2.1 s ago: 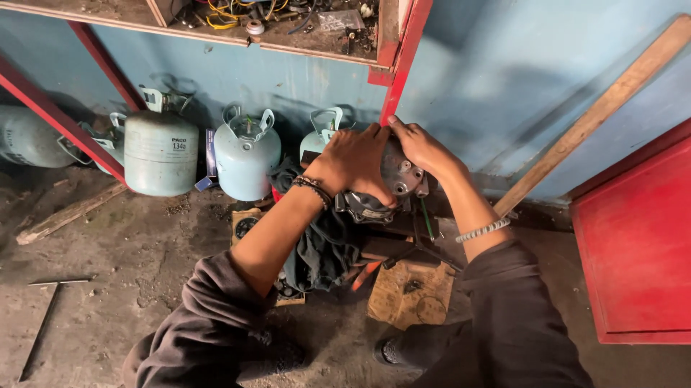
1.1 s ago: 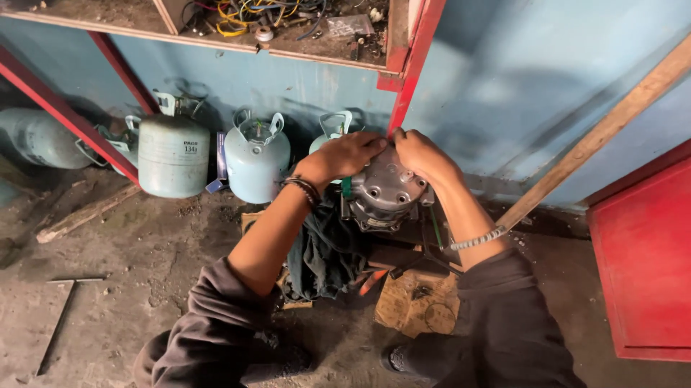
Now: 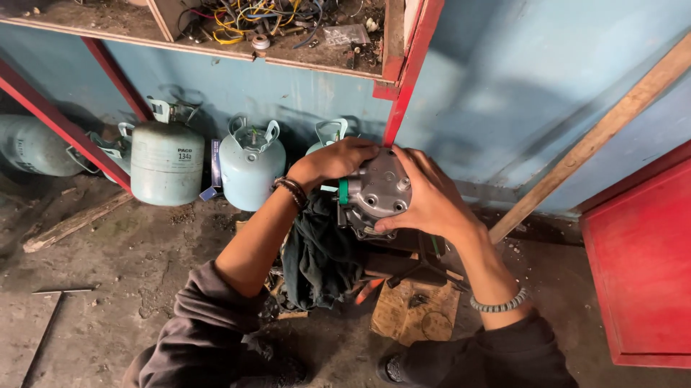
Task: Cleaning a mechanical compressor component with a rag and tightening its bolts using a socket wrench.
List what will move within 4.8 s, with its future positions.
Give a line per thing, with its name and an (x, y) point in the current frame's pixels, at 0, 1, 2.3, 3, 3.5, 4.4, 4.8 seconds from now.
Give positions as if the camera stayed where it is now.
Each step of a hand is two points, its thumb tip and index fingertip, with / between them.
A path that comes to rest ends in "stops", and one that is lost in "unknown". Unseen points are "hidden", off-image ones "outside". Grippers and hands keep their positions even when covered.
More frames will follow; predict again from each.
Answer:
left hand: (371, 169)/(378, 166) (380, 157)/(379, 160) (358, 169)/(339, 143) (387, 218)/(389, 193) (384, 222)/(386, 197) (397, 353)/(384, 353) (424, 361)/(436, 338)
right hand: (373, 233)/(394, 148) (372, 230)/(399, 152) (389, 217)/(416, 151) (412, 218)/(428, 182) (461, 227)/(464, 204) (473, 305)/(477, 297) (451, 314)/(453, 311)

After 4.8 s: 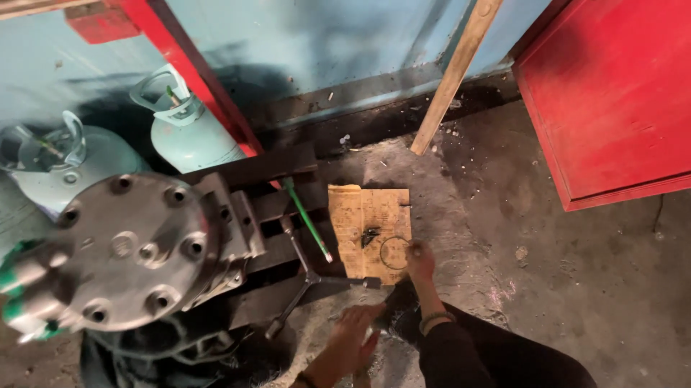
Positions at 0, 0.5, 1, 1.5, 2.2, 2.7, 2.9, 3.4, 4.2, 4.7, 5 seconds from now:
bunch of dark metal bolts: (369, 236) (369, 236) (369, 236) (369, 236) (369, 236) (369, 236) (369, 236) (353, 245) (360, 244) (378, 245) (381, 246)
left hand: (375, 335)/(382, 305) (373, 288)/(359, 262) (368, 271)/(355, 245) (364, 275)/(351, 253) (366, 268)/(351, 251) (364, 268)/(351, 245) (365, 268)/(350, 248) (363, 262)/(344, 249) (356, 243)/(362, 246) (372, 246)/(377, 248) (361, 255)/(358, 235)
right hand: (409, 247)/(410, 243) (382, 260)/(388, 250) (393, 254)/(393, 239) (403, 226)/(394, 207) (398, 229)/(395, 223) (397, 232)/(393, 230) (388, 241)/(388, 221) (361, 261)/(352, 237) (364, 250)/(365, 250) (384, 230)/(383, 241) (381, 233)/(387, 243)

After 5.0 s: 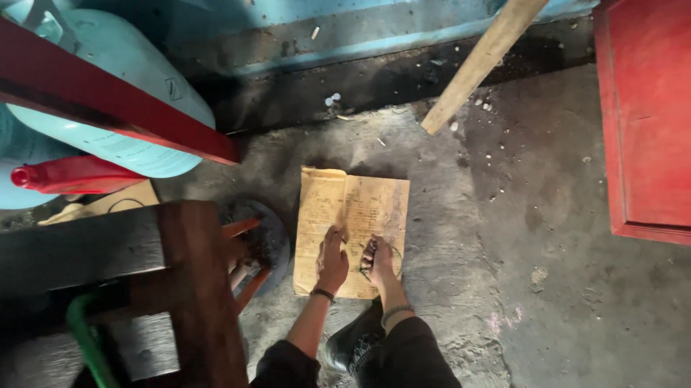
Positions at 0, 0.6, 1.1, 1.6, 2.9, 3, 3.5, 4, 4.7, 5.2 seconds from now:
bunch of dark metal bolts: (369, 257) (360, 265) (318, 253) (318, 265) outside outside outside outside outside outside
left hand: (344, 255)/(344, 230) (353, 265)/(354, 255) (318, 246)/(315, 244) (304, 280)/(304, 277) unknown
right hand: (374, 232)/(379, 247) (365, 245)/(368, 259) (323, 236)/(318, 251) (320, 251)/(310, 266) outside outside outside outside outside unknown

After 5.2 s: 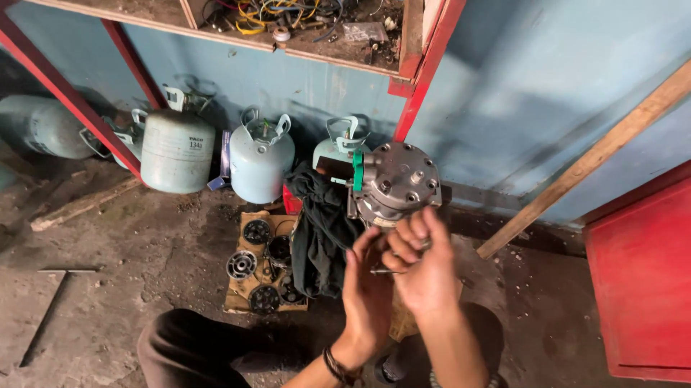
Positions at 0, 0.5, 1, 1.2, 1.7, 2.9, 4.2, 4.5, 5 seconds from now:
bunch of dark metal bolts: (402, 259) (361, 255) (366, 251) (369, 254) (369, 273) (351, 241) (359, 231) (354, 237) (342, 242)
long steel bolt: hidden hidden hidden hidden (409, 218) (441, 159) (434, 162) (443, 156) (429, 160)
left hand: (346, 253)/(380, 230) (346, 229)/(367, 218) (345, 228)/(363, 219) (354, 230)/(373, 222) (353, 228)/(355, 236) (345, 187)/(350, 208) (372, 197)/(372, 211) (366, 199)/(366, 215) (332, 193)/(341, 211)
right hand: (429, 213)/(426, 237) (361, 249)/(352, 250) (361, 252)/(348, 240) (357, 259)/(356, 235) (413, 233)/(407, 215) (434, 152)/(440, 154) (428, 160)/(426, 162) (439, 156)/(438, 152) (416, 163)/(420, 156)

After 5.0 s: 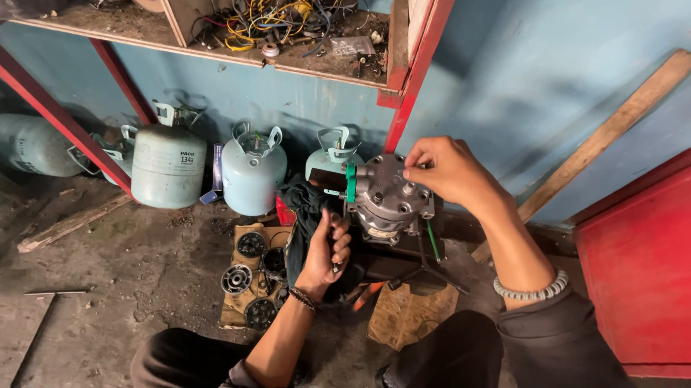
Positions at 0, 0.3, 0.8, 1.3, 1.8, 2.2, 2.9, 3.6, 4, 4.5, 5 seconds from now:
bunch of dark metal bolts: (334, 254) (332, 250) (332, 247) (333, 247) (329, 240) (324, 240) (321, 237) stops
long steel bolt: (416, 172) (414, 193) (404, 205) stops
long steel bolt: hidden hidden hidden hidden (341, 251) (349, 255) (431, 186) (424, 190) stops
long steel bolt: hidden hidden hidden hidden hidden hidden hidden hidden hidden (332, 241) (358, 250)
left hand: (322, 206)/(332, 224) (311, 202)/(325, 217) (310, 201)/(327, 213) (312, 201)/(329, 213) (306, 203)/(320, 210) (299, 212)/(308, 224) (301, 207)/(311, 217) (299, 208)/(310, 218) (300, 207)/(310, 215) (293, 206)/(309, 214) (289, 208)/(306, 218)
right hand: (403, 176)/(407, 169) (407, 199)/(404, 201) (402, 212)/(398, 207) (411, 210)/(403, 207) (339, 263)/(335, 247) (358, 271)/(352, 251) (441, 191)/(429, 182) (433, 202)/(419, 179) (341, 262)/(338, 245) (331, 248)/(334, 241) (368, 248)/(360, 245)

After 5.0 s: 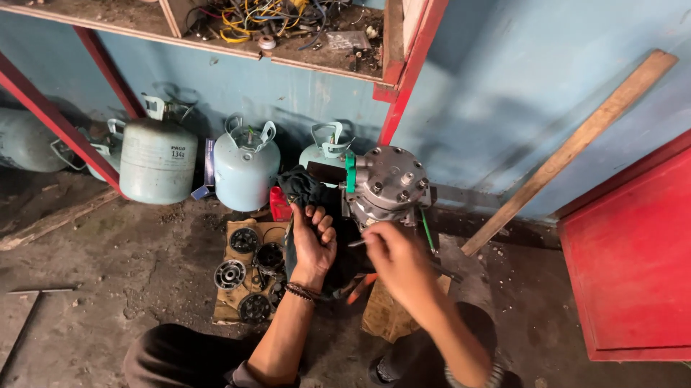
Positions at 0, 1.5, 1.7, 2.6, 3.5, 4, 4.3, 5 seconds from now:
long steel bolt: (360, 242) (447, 153) (431, 153) (422, 162) stops
long steel bolt: hidden hidden hidden hidden hidden (332, 235) (333, 243) (403, 125)
left hand: (288, 203)/(305, 212) (310, 201)/(320, 211) (311, 202)/(321, 211) (313, 202)/(323, 212) (299, 202)/(319, 205) (314, 201)/(324, 207) (306, 201)/(322, 205) (307, 200)/(322, 204)
right hand: (370, 240)/(362, 237) (442, 158)/(439, 151) (426, 158)/(425, 153) (429, 166)/(423, 162) (326, 244)/(328, 235) (332, 242)/(332, 240) (342, 239)/(339, 258) (399, 132)/(401, 125)

